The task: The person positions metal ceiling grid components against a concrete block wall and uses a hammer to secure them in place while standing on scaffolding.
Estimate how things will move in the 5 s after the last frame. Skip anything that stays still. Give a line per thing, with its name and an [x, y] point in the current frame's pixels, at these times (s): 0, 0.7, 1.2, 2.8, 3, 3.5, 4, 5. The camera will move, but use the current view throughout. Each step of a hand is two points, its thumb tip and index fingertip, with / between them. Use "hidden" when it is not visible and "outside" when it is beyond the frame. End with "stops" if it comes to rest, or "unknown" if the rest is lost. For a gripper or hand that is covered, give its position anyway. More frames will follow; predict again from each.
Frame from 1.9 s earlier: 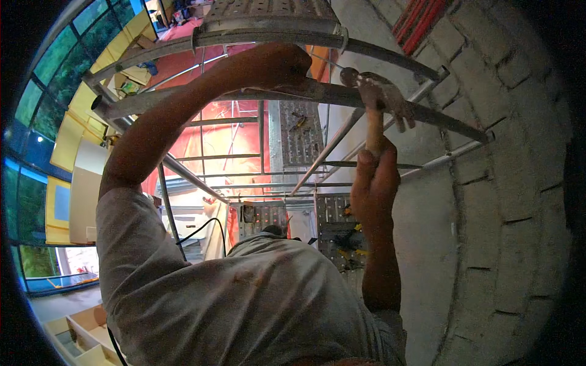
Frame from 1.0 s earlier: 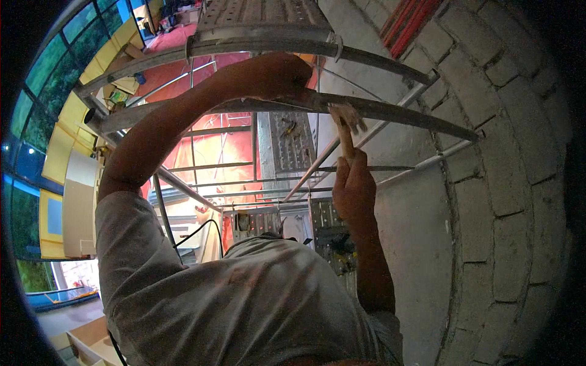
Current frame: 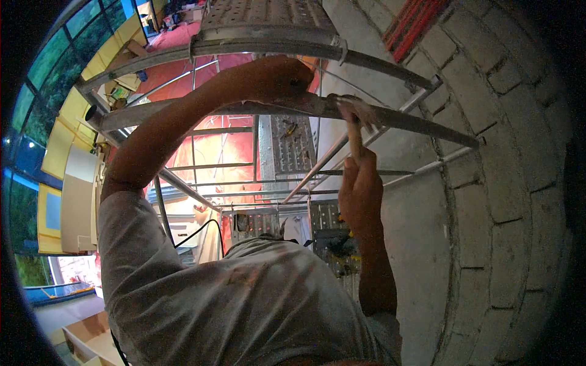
claw hammer with wooden handle: [355, 143] [413, 147] [437, 198] hidden hidden hidden hidden hidden
short metal channel piece: [295, 103] [352, 151] [392, 206] hidden hidden hidden hidden hidden
left hand: [303, 104]/[298, 89] [368, 142]/[375, 131] [412, 199]/[422, 186] unknown
right hand: [353, 160]/[359, 153] [388, 147]/[389, 145] [422, 197]/[421, 190] unknown

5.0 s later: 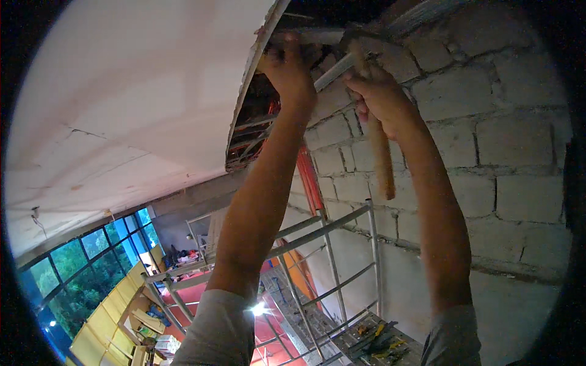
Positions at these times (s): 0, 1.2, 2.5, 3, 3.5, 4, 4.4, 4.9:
claw hammer with wooden handle: [373, 110] [374, 111] [374, 117] [382, 117] [372, 118] [381, 119] [382, 118] [375, 116]
left hand: [293, 34]/[295, 38] [290, 40]/[292, 37] [289, 41]/[300, 39] [294, 44]/[300, 43] [295, 48]/[298, 48] [292, 46]/[298, 43] stops
right hand: [349, 75]/[354, 79] [351, 75]/[357, 75] [349, 84]/[353, 81] [367, 78]/[367, 76] [363, 76]/[368, 77] [347, 97]/[350, 90] [349, 96]/[355, 93] [356, 78]/[361, 77]

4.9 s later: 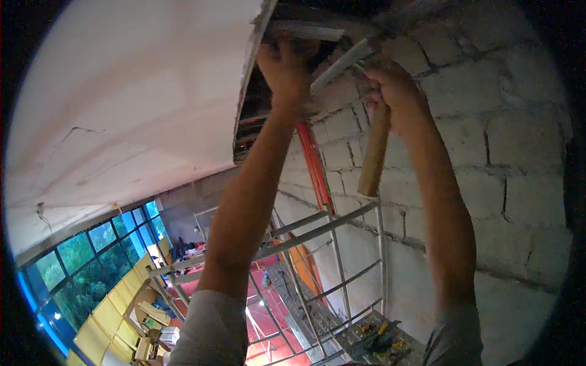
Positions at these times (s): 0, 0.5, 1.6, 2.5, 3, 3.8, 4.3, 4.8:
claw hammer with wooden handle: [381, 110] [377, 110] [419, 162] [361, 253] [342, 249] [314, 229] [308, 219] [303, 205]
short metal channel piece: [307, 31] [312, 27] [316, 143] hidden hidden [258, 143] [256, 118] [254, 118]
left hand: [287, 35]/[294, 33] [289, 34]/[291, 25] [311, 144]/[310, 141] unknown
right hand: [361, 69]/[366, 69] [352, 79]/[359, 76] [403, 137]/[410, 138] [353, 247]/[359, 246] [335, 245]/[341, 245] [306, 233]/[310, 229] [298, 222]/[304, 220] [296, 206]/[299, 204]

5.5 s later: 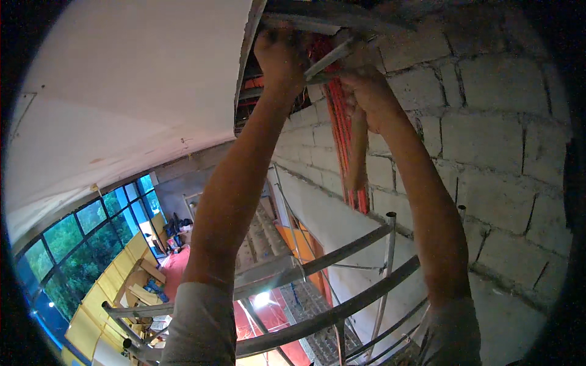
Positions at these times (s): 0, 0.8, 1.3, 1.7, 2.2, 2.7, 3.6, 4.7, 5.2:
claw hammer with wooden handle: [359, 110] [367, 103] [378, 102] [367, 108] [382, 115] [531, 237] hidden hidden hidden
short metal channel piece: [302, 23] [298, 20] [299, 20] [296, 21] [288, 40] [390, 54] hidden hidden hidden
left hand: [293, 24]/[296, 26] [290, 22]/[292, 20] [291, 21]/[293, 19] [280, 21]/[286, 21] [290, 49]/[286, 42] [367, 44]/[385, 35] unknown
right hand: [345, 67]/[350, 69] [350, 70]/[355, 68] [353, 74]/[355, 67] [345, 76]/[350, 71] [364, 86]/[371, 85] [519, 214]/[526, 206] unknown

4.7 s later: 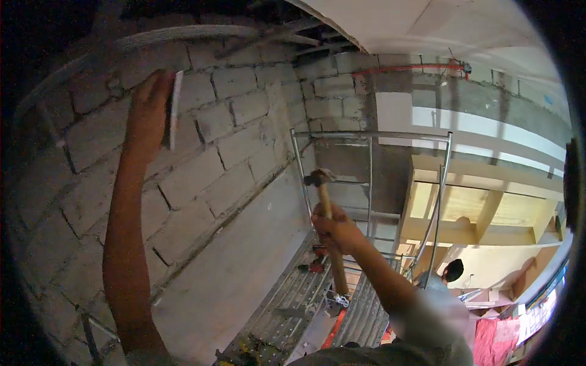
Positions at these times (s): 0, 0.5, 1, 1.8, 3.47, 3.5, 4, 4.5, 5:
claw hammer with wooden handle: [330, 229] [415, 222] [431, 213] [367, 135] [290, 74] [291, 75] [296, 78] [290, 78] [292, 75]
short metal channel piece: [175, 110] [235, 113] [272, 118] [305, 59] [302, 25] [302, 25] [299, 24] [301, 24] [306, 27]
right hand: [314, 220]/[318, 215] [406, 208]/[406, 208] [427, 201]/[427, 207] [360, 134]/[361, 133] [293, 55]/[288, 57] [293, 55]/[288, 57] [298, 61]/[292, 63] [293, 59]/[287, 60] [297, 58]/[290, 58]

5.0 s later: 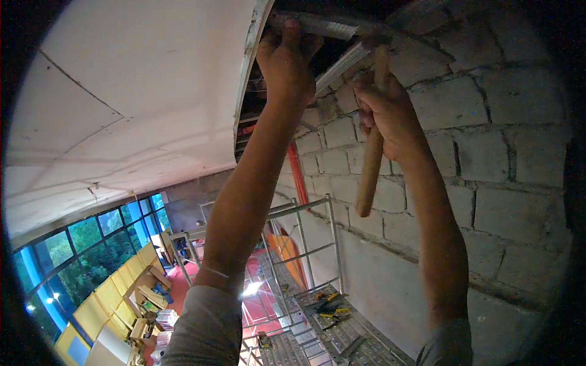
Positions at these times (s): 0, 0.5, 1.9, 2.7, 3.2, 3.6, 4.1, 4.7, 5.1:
claw hammer with wooden handle: [377, 121] [377, 123] [373, 120] [353, 126] [362, 128] [368, 125] [359, 123] [370, 125] [368, 119]
short metal channel piece: [319, 26] [318, 25] [315, 25] [299, 28] [310, 28] stops
left hand: [298, 22]/[298, 20] [295, 23]/[298, 26] [297, 26]/[299, 28] [287, 27]/[300, 30] [298, 29]/[295, 29] [304, 32]/[291, 25] [319, 42]/[310, 37] [296, 25]/[299, 30] [294, 23]/[297, 26]
right hand: [355, 89]/[364, 87] [360, 83]/[366, 81] [340, 97]/[352, 91] [318, 112]/[331, 107] [332, 113]/[339, 103] [345, 92]/[354, 91] [348, 79]/[357, 80] [345, 97]/[355, 89] [346, 89]/[355, 83]

